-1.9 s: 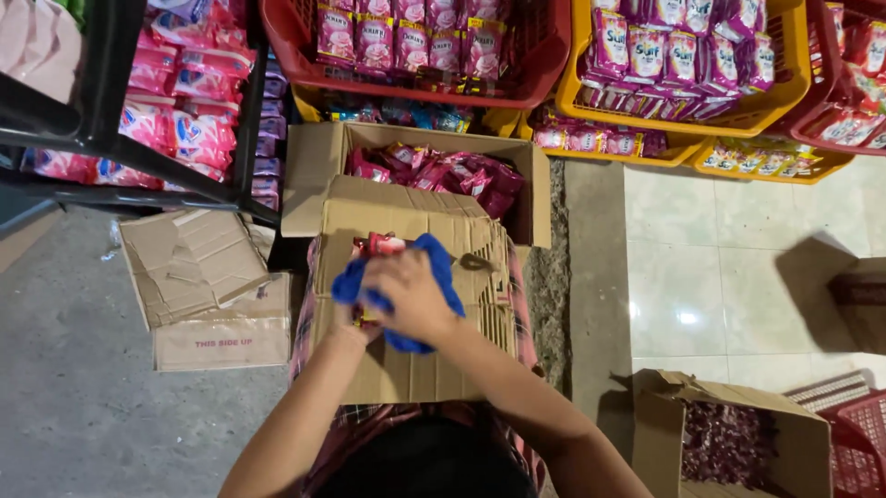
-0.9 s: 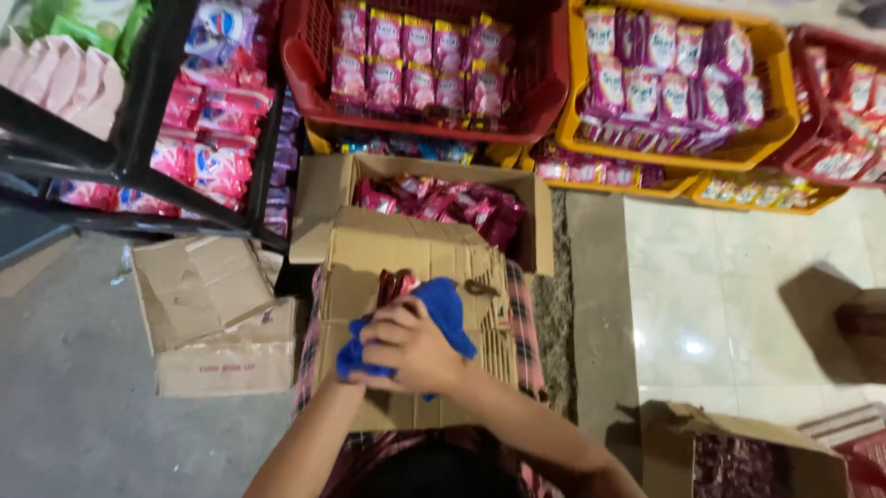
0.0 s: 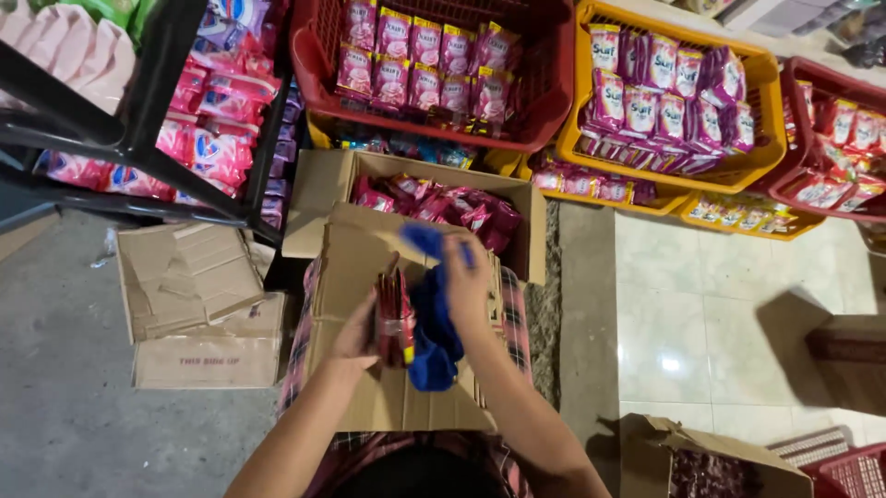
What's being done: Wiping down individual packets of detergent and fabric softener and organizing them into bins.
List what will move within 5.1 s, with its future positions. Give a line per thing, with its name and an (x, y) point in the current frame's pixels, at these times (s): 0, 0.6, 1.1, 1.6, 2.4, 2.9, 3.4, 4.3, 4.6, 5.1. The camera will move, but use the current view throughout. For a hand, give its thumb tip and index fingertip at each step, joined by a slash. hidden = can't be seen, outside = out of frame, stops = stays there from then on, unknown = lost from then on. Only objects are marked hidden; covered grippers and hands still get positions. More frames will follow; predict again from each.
red Downy sachet bundle: (393, 318) (402, 275) (402, 287) (356, 269) (377, 310) (377, 325) (382, 324) (387, 313) (402, 324) (403, 327)
blue cloth: (435, 315) (426, 367) (441, 362) (408, 366) (460, 396) (446, 380) (447, 366) (451, 373) (454, 378) (452, 383)
left hand: (371, 285)/(399, 280) (374, 286)/(377, 262) (379, 315)/(388, 280) (338, 282)/(360, 270) (352, 316)/(369, 300) (364, 314)/(378, 304) (368, 314)/(381, 304) (392, 336)/(382, 296) (400, 343)/(386, 297) (400, 347)/(392, 311)
right hand: (445, 244)/(446, 239) (424, 298)/(423, 281) (433, 292)/(433, 266) (381, 428)/(382, 350) (469, 344)/(466, 341) (402, 312)/(404, 297) (415, 295)/(423, 280) (392, 325)/(400, 312) (430, 275)/(436, 268) (429, 283)/(434, 277)

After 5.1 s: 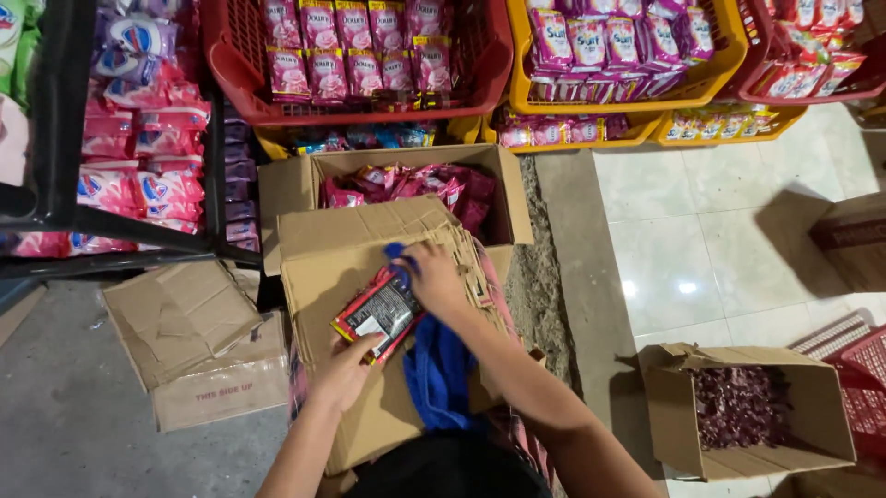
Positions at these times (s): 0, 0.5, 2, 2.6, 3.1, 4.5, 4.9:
red Downy sachet bundle: (379, 315) (369, 334) (362, 308) (380, 297) (375, 293) hidden (390, 325)
blue cloth: (438, 360) (428, 361) (434, 337) (399, 345) (401, 341) (400, 348) (430, 348)
left hand: (380, 335)/(366, 301) (380, 343)/(368, 312) (322, 299)/(366, 281) (340, 296)/(365, 278) (331, 302)/(364, 274) (351, 304)/(369, 287) (367, 294)/(392, 293)
right hand: (395, 265)/(399, 259) (367, 315)/(378, 303) (451, 275)/(440, 253) (367, 354)/(341, 327) (364, 370)/(343, 327) (366, 354)/(345, 337) (419, 269)/(405, 269)

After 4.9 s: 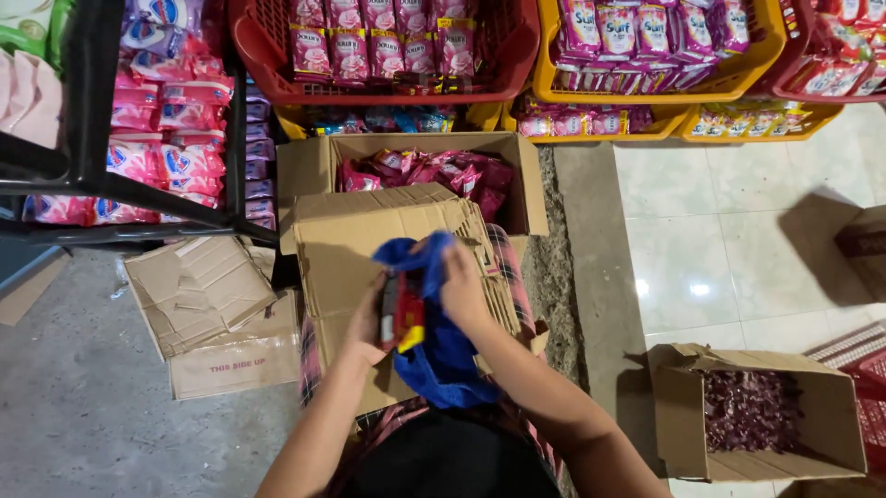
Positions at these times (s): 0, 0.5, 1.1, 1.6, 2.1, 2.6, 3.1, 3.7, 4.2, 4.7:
red Downy sachet bundle: (401, 310) (385, 299) (386, 302) (392, 302) (401, 321) (399, 310) (395, 310) (380, 284) (377, 282) (370, 289)
blue cloth: (440, 332) (444, 340) (433, 343) (434, 337) (439, 338) (438, 335) (432, 343) (425, 334) (431, 333) (435, 349)
left hand: (379, 279)/(405, 279) (366, 287)/(382, 257) (358, 271)/(388, 258) (372, 278)/(396, 273) (419, 325)/(397, 283) (416, 316)/(403, 280) (413, 314)/(392, 264) (369, 272)/(378, 248) (352, 265)/(361, 238) (330, 270)/(359, 242)
right hand: (432, 253)/(418, 253) (437, 281)/(436, 264) (376, 329)/(380, 305) (386, 286)/(390, 270) (397, 296)/(399, 277) (403, 280)/(408, 270) (391, 292)/(393, 281) (374, 314)/(368, 307) (392, 351)/(386, 343) (413, 314)/(415, 307)

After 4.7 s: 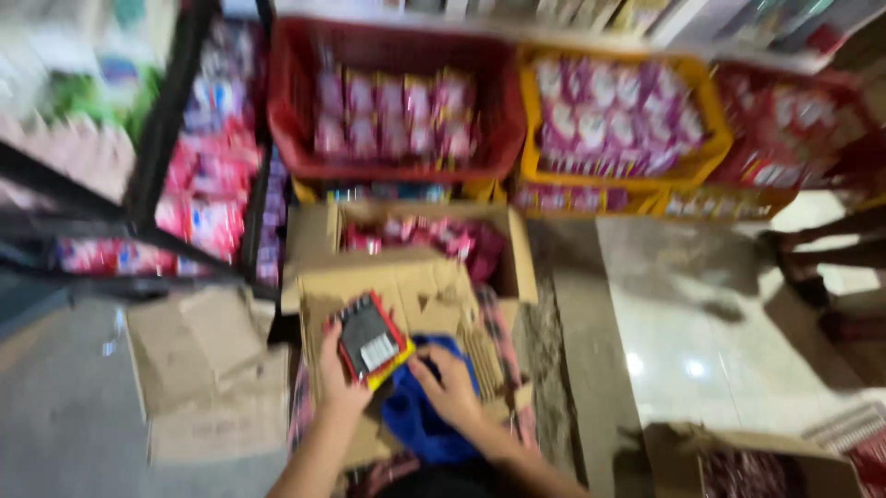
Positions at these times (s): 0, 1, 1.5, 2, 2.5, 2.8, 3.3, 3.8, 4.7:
red Downy sachet bundle: (370, 340) (359, 324) (357, 324) (359, 325) (364, 326) (362, 328) (356, 319) stops
blue cloth: (429, 401) (422, 381) (422, 373) (421, 384) (421, 385) (421, 390) (415, 366) (415, 366) (406, 386)
right hand: (410, 365)/(412, 359) (394, 385)/(385, 370) (405, 380)/(392, 371) (398, 387)/(398, 375) (394, 375)/(387, 351) (403, 365)/(399, 336) (452, 391)/(467, 338) (459, 378)/(464, 334) (384, 344)/(391, 330)

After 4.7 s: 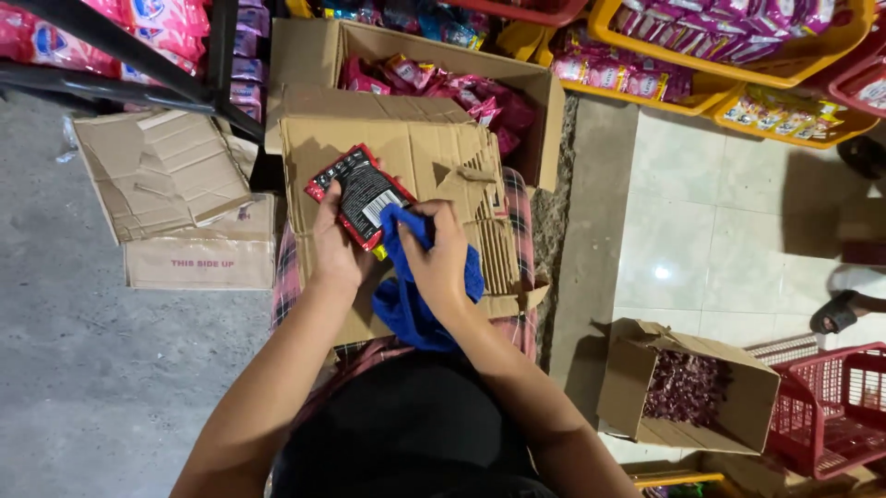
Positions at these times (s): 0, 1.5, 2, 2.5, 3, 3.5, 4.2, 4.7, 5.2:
red Downy sachet bundle: (360, 196) (418, 27) (424, 34) outside (421, 43) (430, 68) (445, 17) outside outside
blue cloth: (422, 284) (443, 212) (443, 212) (443, 212) (443, 212) (443, 212) (443, 212) hidden hidden
left hand: (332, 179)/(365, 157) (372, 41)/(397, 46) (405, 48)/(382, 32) (419, 39)/outside (387, 68)/(367, 61) (370, 113)/(357, 76) (418, 45)/(412, 8) outside (391, 30)/outside
right hand: (400, 229)/(412, 214) (433, 92)/(427, 26) (446, 57)/(448, 39) (431, 36)/(434, 13) (427, 72)/(430, 65) (435, 82)/(443, 76) (468, 47)/(464, 46) outside (414, 14)/outside

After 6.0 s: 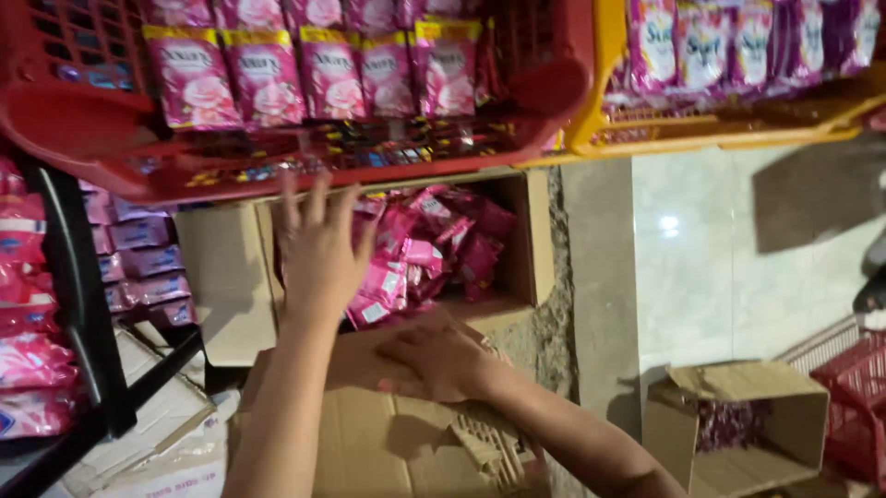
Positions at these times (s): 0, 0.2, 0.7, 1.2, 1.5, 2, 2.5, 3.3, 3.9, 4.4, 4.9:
torn flattened cardboard sheet: (381, 422) (371, 436) (379, 380) (384, 354) (376, 362) (354, 371) (342, 380) (324, 384) (322, 386) (323, 383) (318, 375)
left hand: (370, 223)/(352, 190) (415, 277)/(401, 255) (446, 306)/(443, 281) (455, 311)/(447, 281) (450, 317)/(441, 290) (432, 318)/(418, 299) (415, 319)/(400, 306) (415, 334)/(400, 315) (414, 319)/(405, 316) stops
right hand: (382, 388)/(381, 341) (380, 382)/(376, 342) (477, 218)/(476, 211) (458, 218)/(488, 192) (448, 249)/(449, 250) (387, 223)/(380, 206) (434, 271)/(429, 258) (362, 283)/(348, 260) (403, 290)/(388, 274) (346, 245)/(332, 229) (396, 228)/(391, 225)

